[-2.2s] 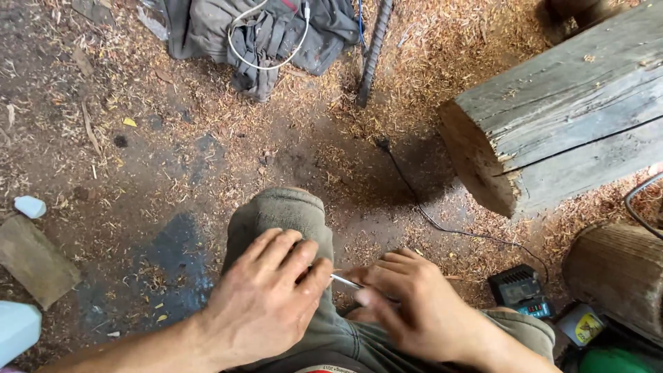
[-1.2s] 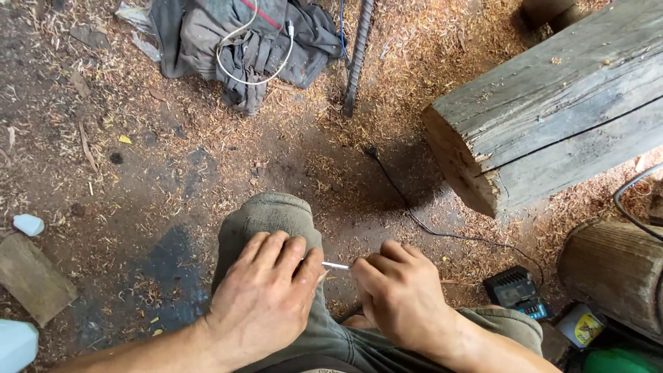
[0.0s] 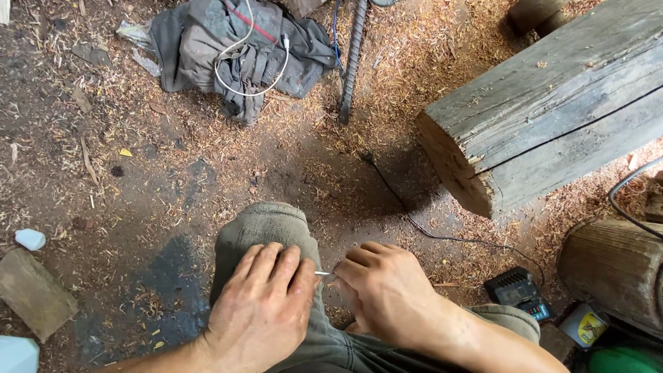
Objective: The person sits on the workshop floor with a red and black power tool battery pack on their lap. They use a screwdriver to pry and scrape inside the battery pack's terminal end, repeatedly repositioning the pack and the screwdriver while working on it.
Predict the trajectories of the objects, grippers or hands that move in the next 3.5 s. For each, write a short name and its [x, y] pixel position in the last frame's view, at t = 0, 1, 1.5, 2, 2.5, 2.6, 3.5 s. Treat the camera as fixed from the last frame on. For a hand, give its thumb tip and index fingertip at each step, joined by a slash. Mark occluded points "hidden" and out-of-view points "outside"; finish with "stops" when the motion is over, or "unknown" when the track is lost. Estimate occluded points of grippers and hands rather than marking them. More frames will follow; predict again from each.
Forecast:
red and black battery pack: hidden hidden [281, 305] [294, 307] [289, 308] [278, 305] [256, 285]
black-handled screwdriver: [328, 274] [338, 278] [324, 286] [331, 291] [330, 288] [330, 285] [347, 296]
left hand: [314, 289]/[307, 261] [316, 295]/[312, 249] [304, 317]/[273, 247] [322, 325]/[293, 279] [315, 328]/[287, 264] [310, 330]/[276, 240] [278, 324]/[235, 247]
right hand: [338, 296]/[344, 283] [346, 296]/[357, 286] [340, 306]/[339, 291] [345, 310]/[340, 282] [352, 299]/[342, 282] [356, 296]/[344, 277] [355, 306]/[344, 293]

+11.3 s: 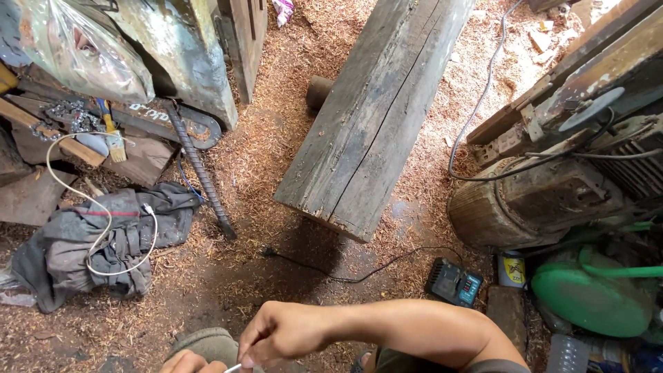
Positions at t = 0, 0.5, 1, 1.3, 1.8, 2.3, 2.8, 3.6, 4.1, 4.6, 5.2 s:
black-handled screwdriver: [236, 367] [245, 365] [225, 370] [242, 366] [245, 355] [225, 366] [247, 364] [270, 342] [294, 310] [262, 364] [258, 371]
right hand: [245, 370]/outside [252, 365]/[255, 359] outside/[243, 365] outside [263, 358]/[241, 344] [256, 367]/[237, 352] [276, 372]/[279, 362] [286, 340]/[273, 337] [302, 319]/[296, 311] outside/[225, 332] outside/[219, 334]

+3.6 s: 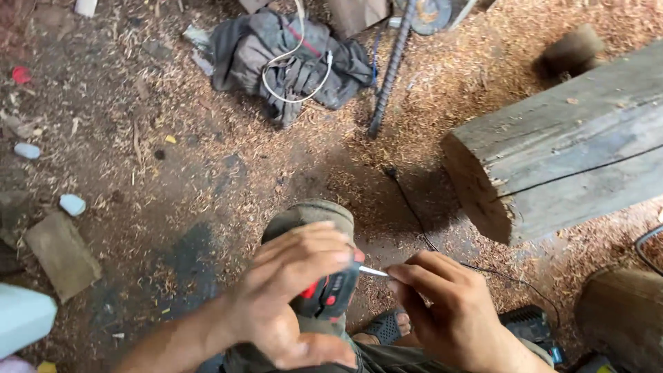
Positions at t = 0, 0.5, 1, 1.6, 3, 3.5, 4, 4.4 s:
red and black battery pack: [329, 285] [318, 276] [326, 276] [316, 277] [292, 261] [290, 289] [280, 300] [284, 298]
black-handled screwdriver: [383, 275] [411, 263] [366, 286] [359, 287] [356, 264] [351, 264] [341, 269] [360, 260]
left hand: [347, 350]/[331, 247] [325, 310]/[339, 239] [323, 310]/[331, 236] [320, 325]/[326, 245] [295, 303]/[284, 212] [273, 271]/[303, 238] [291, 273]/[301, 250] [286, 256]/[291, 255]
right hand: [398, 286]/[391, 275] [413, 277]/[412, 265] [334, 317]/[354, 232] [327, 320]/[349, 229] [330, 288]/[342, 222] [353, 270]/[344, 259] [348, 278]/[336, 260] [359, 272]/[352, 255]

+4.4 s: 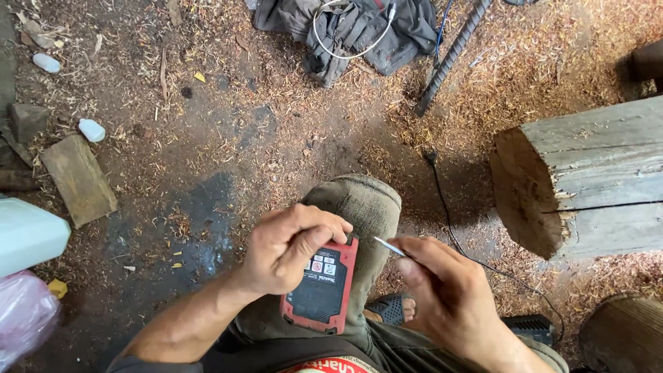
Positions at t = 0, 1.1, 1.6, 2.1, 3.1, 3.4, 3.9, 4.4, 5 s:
red and black battery pack: [320, 283] hidden hidden [302, 201] [414, 284] [403, 293] [389, 317] [399, 316] [374, 334]
black-handled screwdriver: [400, 253] hidden outside outside [452, 312] [426, 324] [396, 337] [398, 334] [385, 353]
right hand: [397, 265]/[391, 245] outside outside outside [464, 330]/[459, 309] [440, 336]/[430, 321] [413, 352]/[406, 334] [415, 356]/[409, 330] [403, 370]/[395, 349]

